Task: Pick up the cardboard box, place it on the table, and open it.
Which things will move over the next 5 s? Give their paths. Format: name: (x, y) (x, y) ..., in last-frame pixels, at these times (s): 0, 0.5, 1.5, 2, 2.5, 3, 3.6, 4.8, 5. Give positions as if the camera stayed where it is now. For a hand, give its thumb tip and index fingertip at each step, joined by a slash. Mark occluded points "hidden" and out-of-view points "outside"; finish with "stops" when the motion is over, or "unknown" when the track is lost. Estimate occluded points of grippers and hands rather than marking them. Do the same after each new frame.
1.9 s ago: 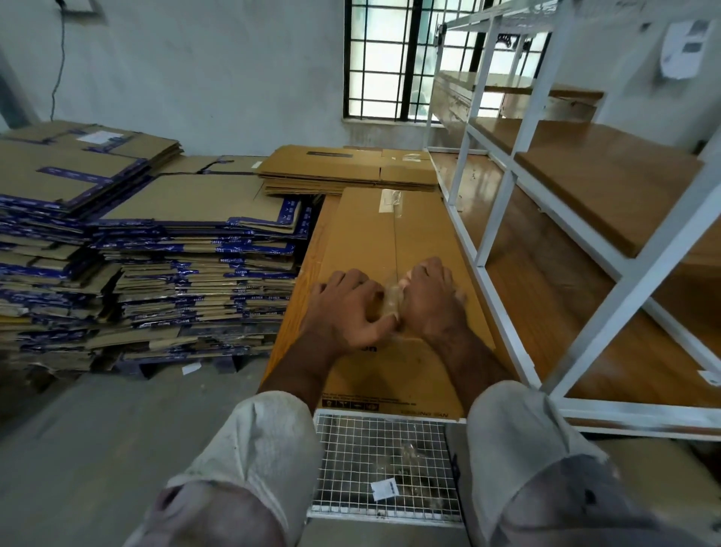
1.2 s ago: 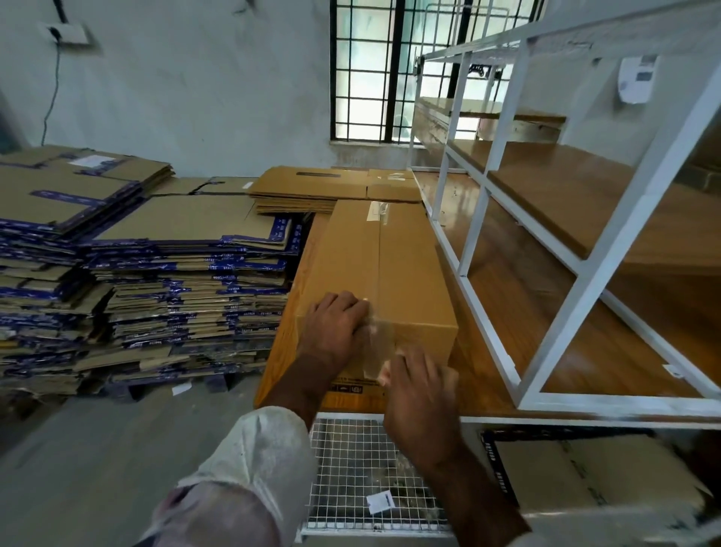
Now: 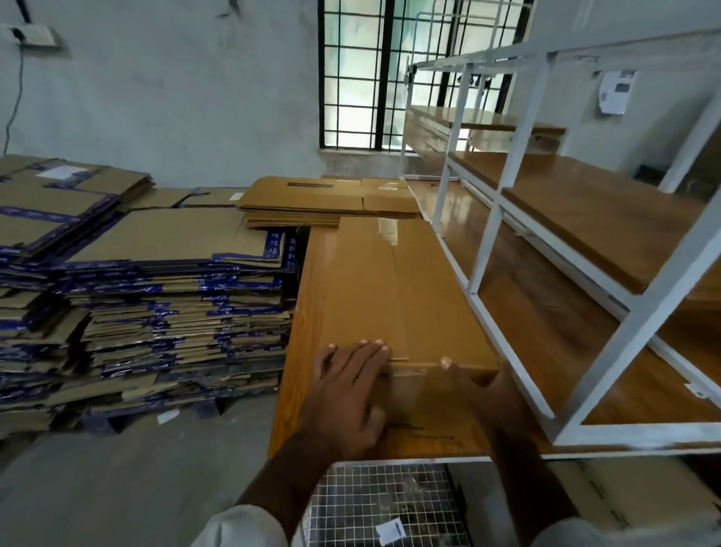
brown Crompton cardboard box: (403, 327) (395, 307) (400, 315) (407, 324) (410, 322) (360, 325) (303, 333) (444, 336) (436, 329)
left hand: (381, 407)/(382, 351) (328, 340)/(331, 352) (360, 314)/(338, 315) (363, 316)/(343, 318) (361, 316)/(349, 320) (398, 308)/(343, 301) (225, 309)/(225, 268) (381, 305)/(369, 288) (355, 324)/(359, 320)
right hand: (438, 359)/(477, 356) (380, 310)/(420, 263) (470, 366)/(517, 358) (453, 373)/(469, 349) (480, 315)/(466, 325) (326, 404)/(325, 357) (425, 279)/(437, 277) (532, 357)/(538, 333) (451, 346)/(470, 307)

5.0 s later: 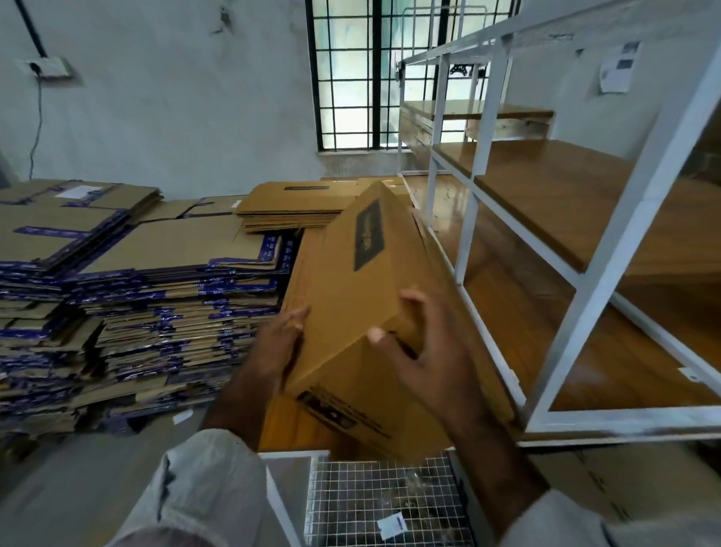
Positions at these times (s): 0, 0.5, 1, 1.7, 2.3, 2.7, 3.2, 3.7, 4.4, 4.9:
brown Crompton cardboard box: (377, 316) (372, 322) (370, 324) (356, 322) (347, 321) (357, 322) (348, 316) (390, 318) (368, 325) (331, 313)
left hand: (307, 315)/(314, 311) (287, 319)/(301, 325) (348, 325)/(349, 318) (364, 383)/(352, 312) (367, 375)/(379, 331) (364, 385)/(374, 339) (364, 410)/(360, 323) (393, 337)/(382, 325) (232, 360)/(231, 369) (296, 303)/(283, 289)
right hand: (371, 329)/(399, 291) (291, 389)/(296, 351) (375, 326)/(368, 318) (370, 322)/(364, 320) (372, 446)/(375, 438) (319, 476)/(338, 455) (381, 339)/(395, 323) (480, 338)/(481, 352) (464, 336)/(460, 338) (396, 348)/(396, 364)

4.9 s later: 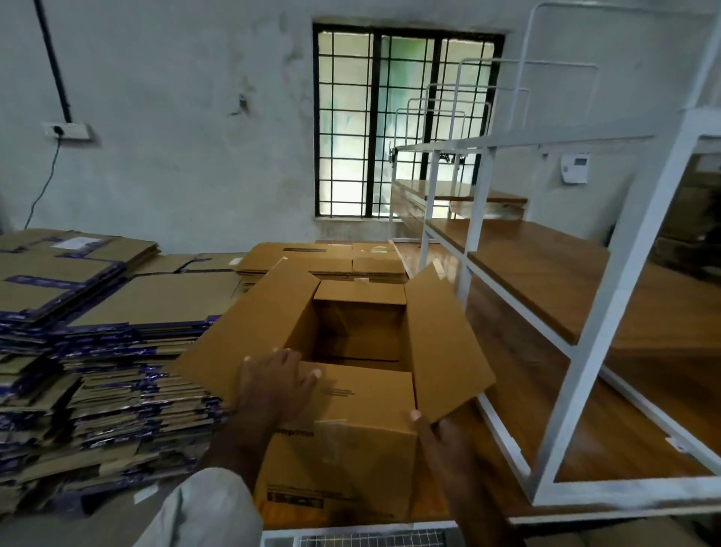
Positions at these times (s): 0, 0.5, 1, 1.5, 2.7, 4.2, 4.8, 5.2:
brown Crompton cardboard box: (349, 378) (333, 376) (315, 386) (307, 379) (298, 366) (285, 357) (299, 364) (325, 381)
left hand: (316, 367)/(302, 352) (316, 334)/(311, 331) (335, 463)/(340, 426) (332, 457)/(333, 427) (356, 353)/(337, 384) (284, 438)/(270, 438) (284, 349)/(284, 367) (264, 377)/(280, 383)
right hand: (412, 413)/(411, 431) (403, 439)/(406, 461) (474, 483)/(455, 478) (343, 390)/(353, 397) (353, 340)/(356, 325) (298, 384)/(302, 363) (348, 417)/(360, 409) (347, 419)/(387, 384)

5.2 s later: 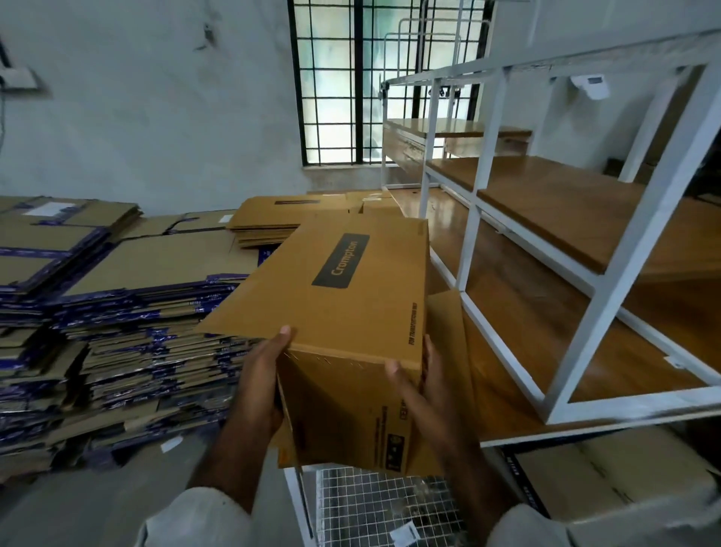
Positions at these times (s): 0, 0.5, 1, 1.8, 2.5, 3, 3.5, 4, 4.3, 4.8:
brown Crompton cardboard box: (355, 327) (379, 343) (346, 344) (357, 335) (339, 331) (321, 343) (331, 334) (342, 301) (324, 306) (325, 288)
left hand: (291, 328)/(307, 332) (277, 416)/(287, 416) (255, 367)/(260, 365) (253, 305)/(260, 288) (200, 337)/(183, 326) (217, 316)/(212, 293) (248, 293)/(243, 286) (276, 250)/(270, 250) (273, 247)/(270, 244) (274, 244)/(274, 234)
right hand: (386, 362)/(415, 326) (321, 364)/(324, 311) (282, 414)/(275, 360) (371, 345)/(390, 314) (342, 325)/(355, 310) (334, 449)/(335, 397) (311, 273)/(322, 266) (336, 226)/(340, 225) (346, 278)/(345, 262) (333, 246)/(339, 217)

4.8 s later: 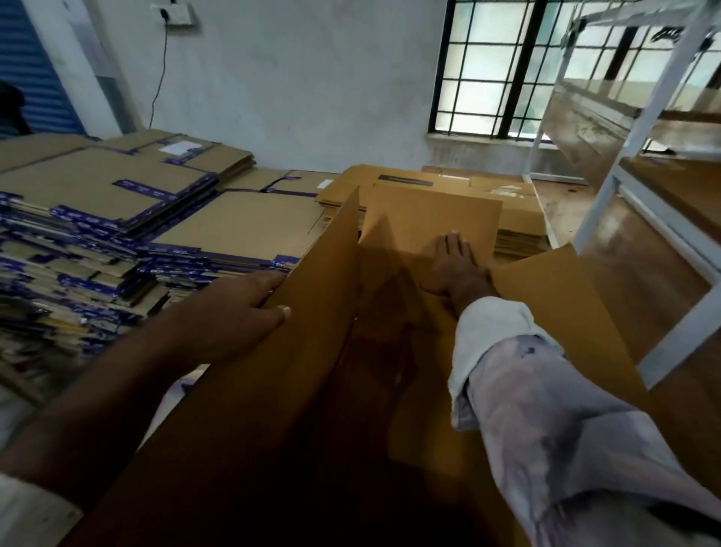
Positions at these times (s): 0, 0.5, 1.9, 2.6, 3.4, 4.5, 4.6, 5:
brown Crompton cardboard box: (377, 361) (382, 421) (331, 523) (319, 434) (351, 523) (365, 528) (362, 531) (330, 428)
left hand: (292, 299)/(305, 273) (298, 316)/(290, 310) (244, 323)/(282, 337) (273, 462)/(271, 428) outside outside outside (192, 412)/(206, 405)
right hand: (417, 278)/(442, 234) (532, 332)/(572, 300) outside outside outside outside outside (408, 511)/(454, 488)

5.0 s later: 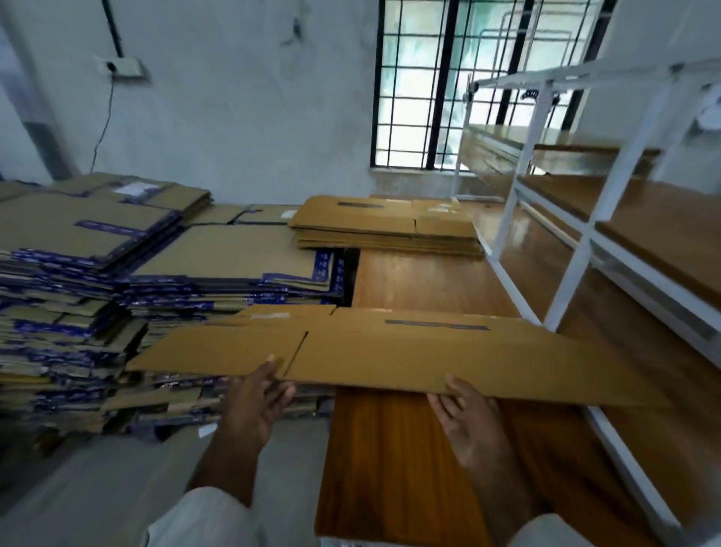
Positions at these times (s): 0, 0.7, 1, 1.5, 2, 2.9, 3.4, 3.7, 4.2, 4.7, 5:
brown Crompton cardboard box: (377, 352) (294, 194) (306, 176) (352, 156) (380, 209) (369, 203) (364, 201) (363, 202) (354, 207) (329, 225) (327, 240)
stack of flattened brown cartons: (385, 223) (385, 223) (385, 223) (385, 223) (385, 223) (385, 223) (385, 223) (366, 229) (359, 231) (340, 250) (342, 267)
left hand: (275, 360)/(272, 364) (225, 188)/(230, 190) (253, 173)/(257, 178) (313, 165)/(314, 164) (341, 226)/(343, 230) (302, 216)/(287, 220) (309, 218)/(304, 221) (311, 215)/(305, 226) (309, 220)/(306, 233) (302, 253)/(300, 268) (314, 286)/(314, 294)
right hand: (441, 381)/(462, 374) (353, 208)/(372, 211) (356, 183)/(371, 189) (390, 162)/(391, 163) (403, 229)/(407, 232) (337, 228)/(347, 217) (344, 225)/(355, 219) (342, 225)/(356, 223) (333, 234)/(351, 247) (327, 263)/(355, 274) (342, 291)/(372, 304)

